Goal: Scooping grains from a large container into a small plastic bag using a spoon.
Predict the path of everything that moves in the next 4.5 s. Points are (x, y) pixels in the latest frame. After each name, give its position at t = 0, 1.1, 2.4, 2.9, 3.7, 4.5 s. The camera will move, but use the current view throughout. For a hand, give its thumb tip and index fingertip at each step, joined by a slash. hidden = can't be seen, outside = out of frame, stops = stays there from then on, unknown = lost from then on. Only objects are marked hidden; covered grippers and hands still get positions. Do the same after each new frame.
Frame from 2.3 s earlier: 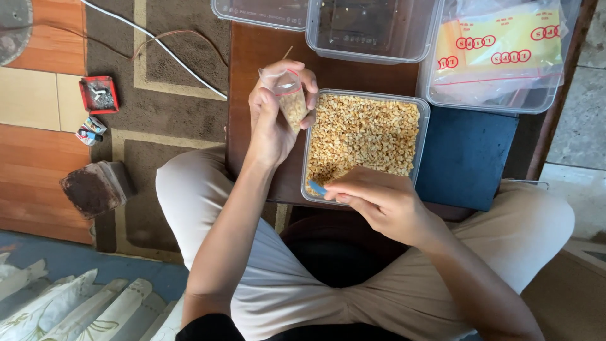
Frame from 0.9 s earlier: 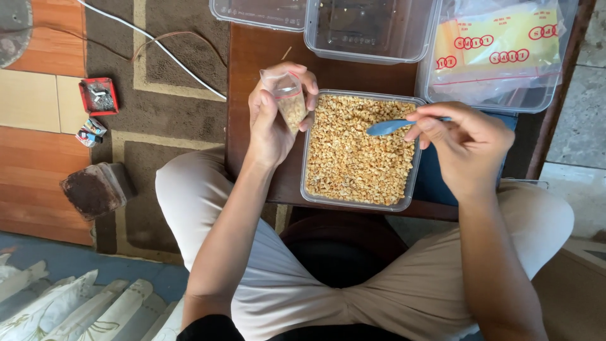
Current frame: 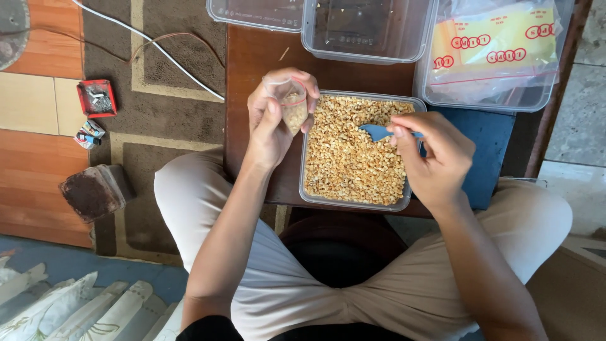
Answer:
small clear zip bag of grains: (293, 106) (351, 126) (321, 110) (324, 113) (354, 130) (315, 107)
blue plastic spoon: (386, 133) (435, 131) (412, 122) (414, 122) (393, 145) (391, 129)
left hand: (269, 100)/(307, 74) (367, 142)/(361, 106) (329, 128)/(341, 92) (330, 132)/(344, 96) (376, 155)/(369, 115) (326, 124)/(327, 84)
right hand: (404, 123)/(396, 119) (483, 122)/(479, 116) (436, 99)/(433, 98) (437, 101)/(434, 99) (438, 147)/(422, 156) (405, 121)/(400, 120)

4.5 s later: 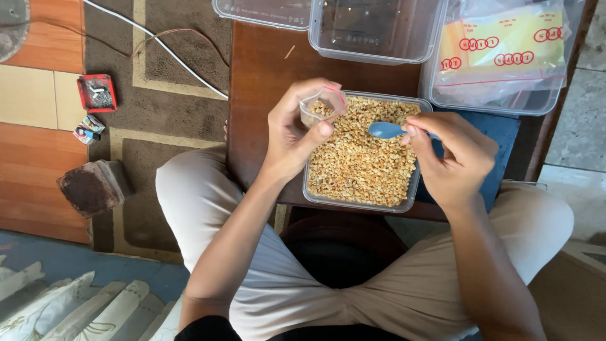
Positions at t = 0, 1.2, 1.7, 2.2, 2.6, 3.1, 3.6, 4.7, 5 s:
small clear zip bag of grains: (322, 107) (340, 125) (351, 131) (348, 126) (349, 129) (349, 128) (352, 130) (344, 126) (344, 127)
blue plastic spoon: (398, 131) (439, 119) (409, 148) (385, 139) (400, 134) (411, 130) (436, 136) (401, 129) (409, 128)
left hand: (333, 124)/(335, 84) (359, 146)/(354, 106) (375, 160)/(368, 115) (366, 146)/(365, 105) (362, 150)/(362, 112) (363, 150)/(362, 112) (371, 158)/(367, 115) (353, 143)/(357, 107) (357, 145)/(359, 109)
right hand: (412, 123)/(407, 122) (468, 105)/(467, 101) (429, 167)/(425, 177) (403, 131)/(397, 126) (424, 113)/(421, 111) (432, 112)/(430, 110) (475, 129)/(474, 125) (420, 115)/(418, 106) (433, 103)/(428, 99)

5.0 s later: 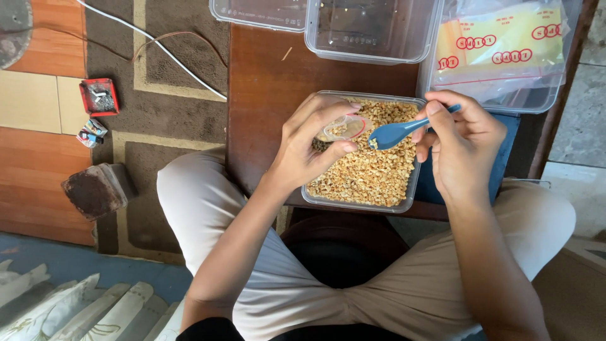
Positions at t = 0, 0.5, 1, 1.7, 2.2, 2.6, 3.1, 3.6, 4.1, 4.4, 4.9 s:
blue plastic spoon: (407, 128) (432, 124) (431, 134) (392, 134) (409, 130) (407, 126) (403, 129) (433, 125) (391, 146) (417, 119) (393, 131)
left hand: (354, 146)/(356, 110) (370, 159)/(360, 111) (369, 159)/(361, 114) (364, 153)/(360, 114) (362, 156)/(357, 115) (361, 156)/(359, 116) (362, 156)/(360, 115) (366, 156)/(360, 114) (365, 154)/(361, 113) (354, 145)/(359, 110) (359, 147)/(362, 108)
right hand: (431, 102)/(426, 98) (469, 111)/(465, 107) (461, 155)/(448, 160) (409, 123)/(403, 117) (431, 109)/(424, 105) (434, 109)/(425, 105) (428, 108)/(421, 104) (465, 106)/(459, 101) (411, 165)/(411, 164) (457, 115)/(450, 109) (408, 125)/(407, 119)

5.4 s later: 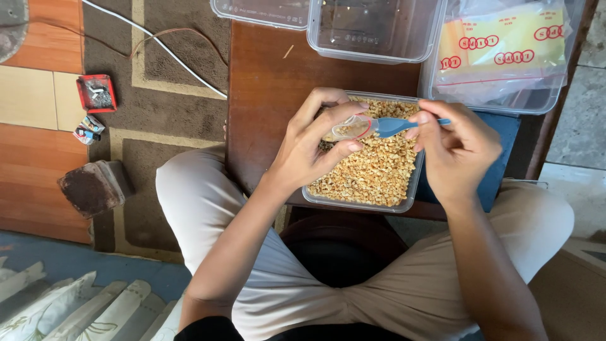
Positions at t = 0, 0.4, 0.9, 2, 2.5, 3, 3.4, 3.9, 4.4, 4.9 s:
small clear zip bag of grains: (347, 128) (347, 128) (349, 128) (318, 110) (323, 113) (327, 115) (333, 120) (336, 122) (350, 126) (344, 124)
blue plastic spoon: (403, 124) (405, 126) (438, 110) (401, 122) (397, 127) (407, 124) (402, 124) (411, 122) (435, 125) (439, 119)
left hand: (356, 144)/(362, 107) (356, 143)/(363, 108) (363, 150)/(363, 108) (326, 129)/(329, 90) (327, 131)/(333, 92) (331, 132)/(338, 95) (340, 135)/(344, 97) (347, 138)/(345, 99) (372, 154)/(359, 107) (361, 144)/(352, 105)
right hand: (427, 111)/(424, 104) (424, 107)/(420, 101) (468, 95)/(466, 89) (425, 109)/(424, 101) (419, 114)/(416, 107) (434, 106)/(429, 98) (426, 107)/(423, 97) (437, 98)/(435, 90) (483, 118)/(481, 111) (480, 133)/(474, 125)

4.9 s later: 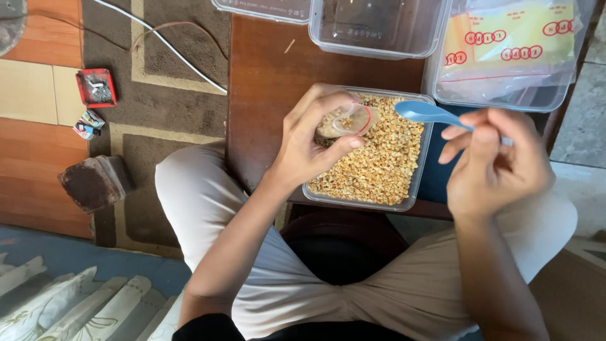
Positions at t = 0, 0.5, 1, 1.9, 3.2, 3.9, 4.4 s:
blue plastic spoon: (443, 117) (385, 131) (393, 126) (404, 122) (437, 118) (407, 122) (413, 119)
right hand: (486, 132)/(479, 123) (403, 118)/(403, 104) (416, 114)/(414, 103) (427, 101)/(425, 96) (483, 130)/(466, 141) (432, 100)/(428, 98) (440, 96)/(435, 95)

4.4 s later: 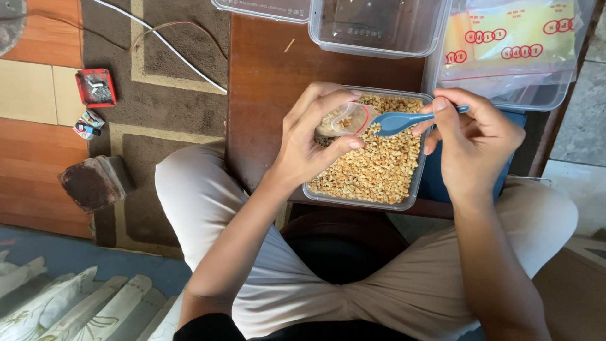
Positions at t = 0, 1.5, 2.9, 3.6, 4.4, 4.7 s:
small clear zip bag of grains: (345, 120) (347, 120) (281, 94) (286, 93) (291, 95) (292, 97)
blue plastic spoon: (413, 118) (424, 119) (411, 126) (387, 129) (403, 118) (397, 109)
left hand: (360, 144)/(354, 97) (374, 154)/(352, 93) (263, 92)/(292, 64) (272, 99)/(299, 63) (279, 104)/(307, 68) (279, 104)/(305, 70)
right hand: (440, 96)/(435, 95) (467, 107)/(463, 102) (426, 121)/(422, 125) (391, 141)/(394, 138) (408, 123)/(411, 101) (401, 121)/(401, 114)

